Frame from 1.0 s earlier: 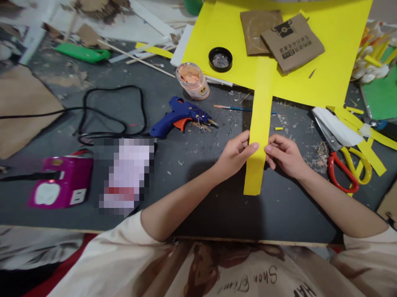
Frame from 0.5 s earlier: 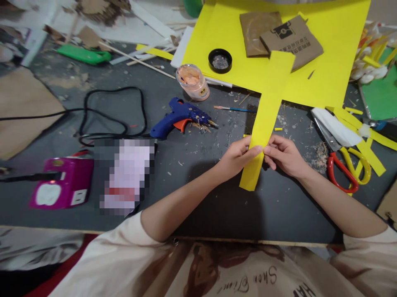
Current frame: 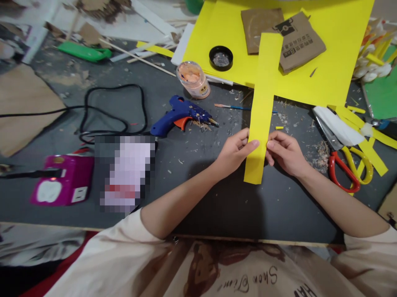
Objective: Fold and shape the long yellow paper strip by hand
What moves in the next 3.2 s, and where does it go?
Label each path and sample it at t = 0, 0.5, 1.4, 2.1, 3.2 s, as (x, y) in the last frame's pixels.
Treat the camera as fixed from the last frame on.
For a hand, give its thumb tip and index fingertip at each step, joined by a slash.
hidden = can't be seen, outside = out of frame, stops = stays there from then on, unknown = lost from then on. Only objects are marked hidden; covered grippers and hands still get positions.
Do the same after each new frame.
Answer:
long yellow paper strip: (263, 108) (265, 105) (264, 90) (265, 92) (248, 84)
left hand: (264, 142)/(262, 142) (269, 147)/(267, 146) (267, 145)/(265, 147) (268, 147)/(265, 148) (263, 145)/(256, 127)
right hand: (267, 143)/(266, 146) (266, 143)/(267, 147) (266, 146)/(265, 150) (264, 148)/(265, 151) (272, 152)/(272, 158)

